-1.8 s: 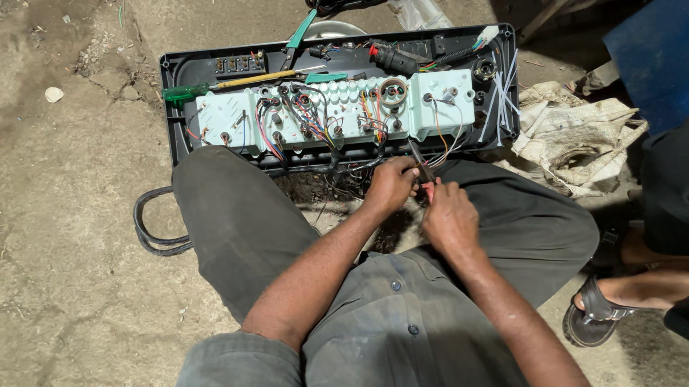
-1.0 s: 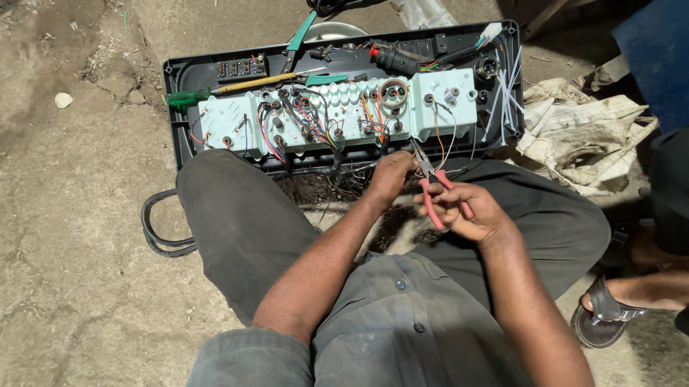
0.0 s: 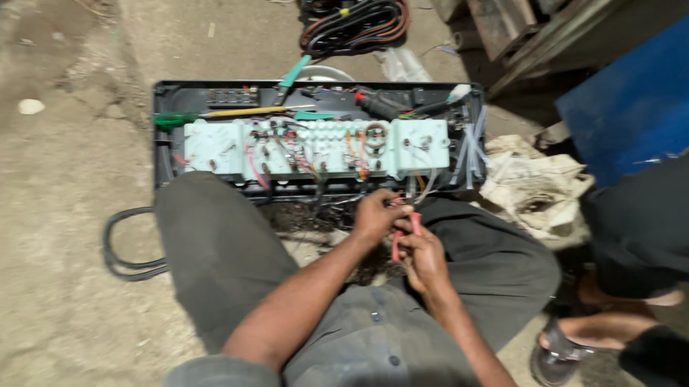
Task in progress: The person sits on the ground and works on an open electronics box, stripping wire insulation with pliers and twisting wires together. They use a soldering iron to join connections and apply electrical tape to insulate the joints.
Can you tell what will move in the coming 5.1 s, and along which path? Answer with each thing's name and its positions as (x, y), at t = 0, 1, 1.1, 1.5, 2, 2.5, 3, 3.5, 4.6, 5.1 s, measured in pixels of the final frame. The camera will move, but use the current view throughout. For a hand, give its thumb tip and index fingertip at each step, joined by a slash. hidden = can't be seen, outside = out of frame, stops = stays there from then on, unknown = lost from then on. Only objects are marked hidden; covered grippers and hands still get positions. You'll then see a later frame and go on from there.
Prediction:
red-handled long-nose pliers: (407, 220) (426, 213) (413, 213) (408, 214) (434, 202) (437, 212) (413, 208) (414, 208) (423, 205) (423, 205)
bunch of thin multicoloured wires: (421, 196) (435, 193) (426, 191) (422, 195) (419, 197) (417, 198) (425, 193) (425, 194) (430, 195) (433, 195)
right hand: (404, 239)/(398, 223) (435, 244)/(429, 219) (422, 234)/(420, 218) (418, 230)/(422, 218) (439, 229)/(442, 204) (441, 245)/(441, 215) (421, 224)/(427, 216) (422, 219)/(432, 219) (436, 233)/(426, 224) (434, 224)/(428, 222)

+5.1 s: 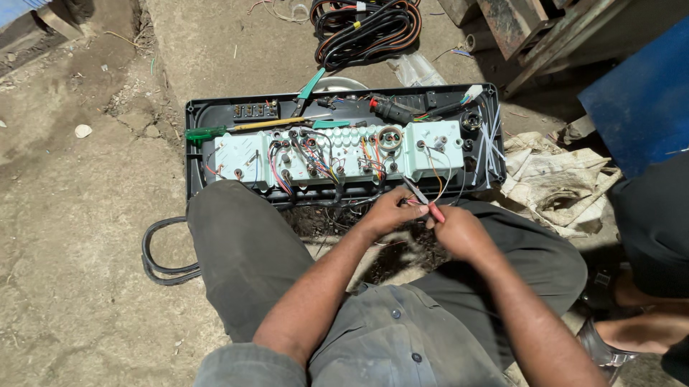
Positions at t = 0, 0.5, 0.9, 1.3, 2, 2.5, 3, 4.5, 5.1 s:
red-handled long-nose pliers: (428, 205) (428, 207) (452, 209) (424, 232) (421, 247) (435, 237) (445, 214) (416, 218) (417, 215)
bunch of thin multicoloured wires: (438, 196) (436, 196) (426, 200) (430, 197) (427, 200) (423, 203) (423, 202) (426, 195) (429, 198)
left hand: (423, 211)/(416, 207) (426, 206)/(414, 207) (408, 212)/(407, 191) (416, 215)/(422, 194) (410, 219)/(412, 195) (415, 267)/(415, 265) (406, 204)/(399, 208) (397, 204)/(394, 202) (404, 208)/(400, 203)
right hand: (440, 224)/(434, 223) (433, 237)/(422, 225) (456, 246)/(443, 220) (441, 266)/(415, 242) (443, 290)/(433, 279) (435, 269)/(429, 261) (422, 226)/(423, 223) (423, 237)/(425, 220) (424, 234)/(429, 227)

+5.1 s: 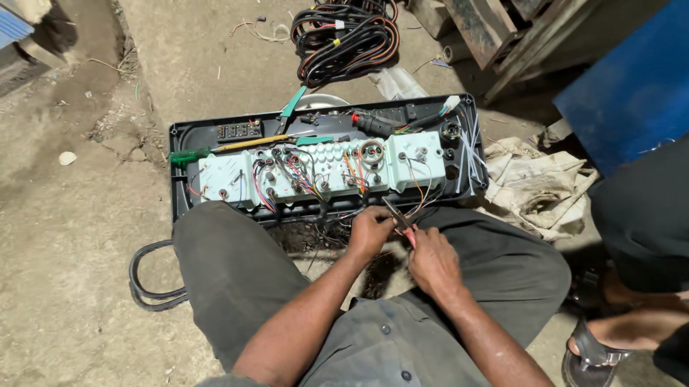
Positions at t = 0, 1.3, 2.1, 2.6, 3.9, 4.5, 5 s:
red-handled long-nose pliers: (405, 227) (408, 223) (408, 225) (411, 232) (422, 215) (421, 219) (413, 218)
bunch of thin multicoloured wires: (417, 209) (416, 209) (416, 213) (417, 218) (429, 197) (423, 202) (417, 209)
left hand: (393, 220)/(389, 215) (400, 217)/(405, 218) (394, 219)/(401, 221) (398, 219)/(402, 224) (401, 211)/(405, 212) (400, 215)/(403, 221) (407, 219)/(396, 230)
right hand: (412, 245)/(416, 238) (420, 244)/(423, 228) (423, 244)/(426, 231) (416, 249)/(422, 239) (436, 228)/(429, 232) (428, 237)/(425, 236) (425, 247)/(415, 245)

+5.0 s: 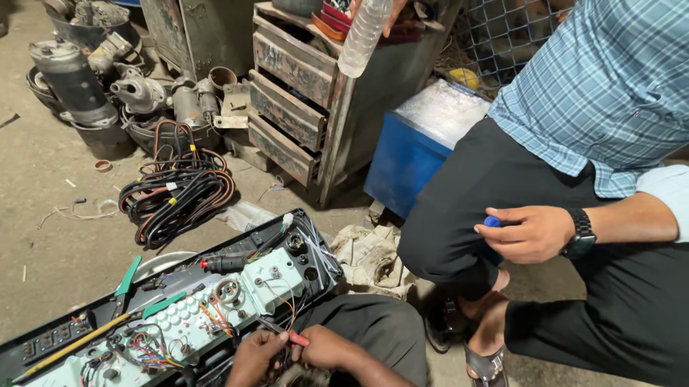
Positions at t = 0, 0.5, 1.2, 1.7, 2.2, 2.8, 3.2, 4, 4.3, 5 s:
red-handled long-nose pliers: (286, 334) (311, 335) (313, 315) (294, 327) (288, 332) (286, 331) (284, 333) (277, 330) (281, 328) (299, 331)
bunch of thin multicoloured wires: (291, 321) (313, 318) (294, 311) (296, 309) (299, 309) (296, 309) (299, 307) (279, 316) (289, 313) (291, 306)
left hand: (285, 336)/(279, 353) (309, 322)/(299, 331) (275, 323)/(271, 318) (276, 326)/(275, 325) (281, 328)/(280, 328) (277, 328)/(280, 324) (278, 330)/(283, 327) (259, 331)/(264, 327) (266, 327)/(268, 328) (276, 297)/(278, 304)
right hand: (307, 357)/(298, 361) (297, 343)/(295, 349) (326, 343)/(319, 338) (320, 346)/(306, 328) (307, 344)/(308, 333) (310, 344)/(308, 336) (305, 343)/(296, 334) (277, 338)/(282, 330) (298, 344)/(292, 336) (316, 340)/(317, 341)

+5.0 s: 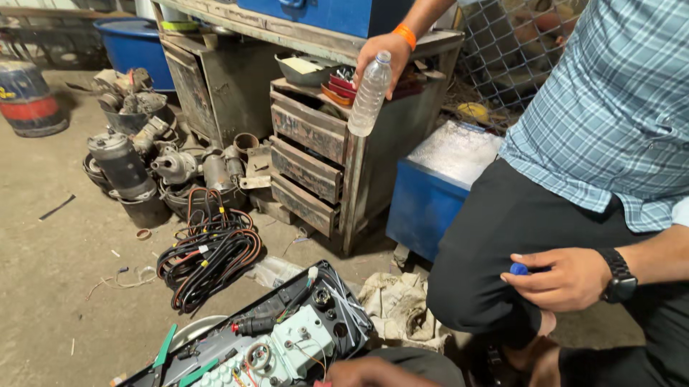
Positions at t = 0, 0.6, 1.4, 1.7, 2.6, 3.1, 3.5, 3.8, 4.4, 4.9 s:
red-handled long-nose pliers: (322, 384) (302, 375) (297, 386) (300, 379) (345, 316) (339, 325) (312, 329) (312, 329) (312, 329) (321, 346)
small roll of tape: (258, 357) (258, 357) (258, 357) (258, 357) (258, 357) (246, 346) (202, 330) (204, 334) (206, 343) (206, 343)
bunch of thin multicoloured wires: (304, 358) (297, 354) (283, 386) (280, 381) outside outside stops
orange and red wire bunch: (230, 375) (230, 375) (230, 375) (230, 375) (230, 375) (230, 375) (230, 375) (230, 375) outside outside
left hand: (297, 346)/(300, 353) (291, 371)/(295, 375) (299, 380)/(295, 382) (295, 384)/(293, 383) outside (257, 356)/(241, 327) (201, 338)/(201, 318) (215, 339)/(216, 326) (245, 358)/(246, 350) (243, 351)/(245, 341)
right hand: outside (319, 383)/(311, 383) outside outside (349, 330)/(354, 320) (342, 342)/(347, 317) (324, 334)/(321, 323) (312, 356)/(305, 350) (348, 338)/(354, 322) (337, 359)/(355, 332)

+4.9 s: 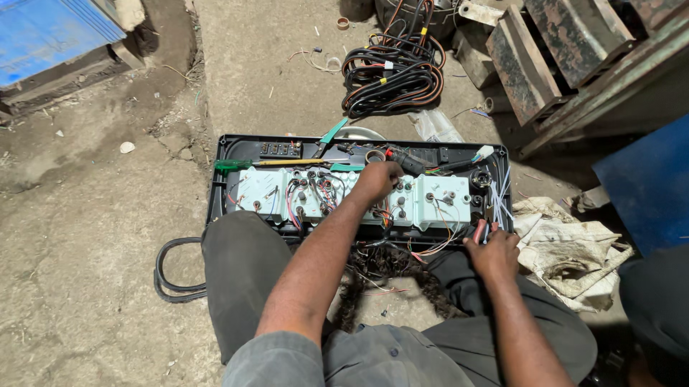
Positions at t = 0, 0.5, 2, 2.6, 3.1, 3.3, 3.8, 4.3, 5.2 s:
red-handled long-nose pliers: (487, 221) (520, 227) (412, 202) (411, 205) (409, 204) (410, 204) (404, 202) (414, 203) (400, 207)
orange and red wire bunch: (384, 209) (383, 207) (388, 201) (389, 203) (387, 203) (386, 204) (385, 202) (378, 192) (390, 196)
left hand: (396, 181)/(401, 174) (401, 183)/(396, 179) (400, 186)/(396, 169) (399, 188)/(397, 169) (399, 189)/(396, 169) (399, 189)/(396, 170) (397, 188)/(396, 169) (394, 218)/(393, 209) (393, 200)/(392, 196)
right hand: (466, 242)/(496, 235) (500, 242)/(501, 239) (409, 215)/(394, 205) (409, 223)/(398, 214) (409, 221)/(397, 213) (408, 222)/(394, 210) (399, 221)/(387, 207) (432, 217)/(416, 209) (408, 225)/(397, 216)

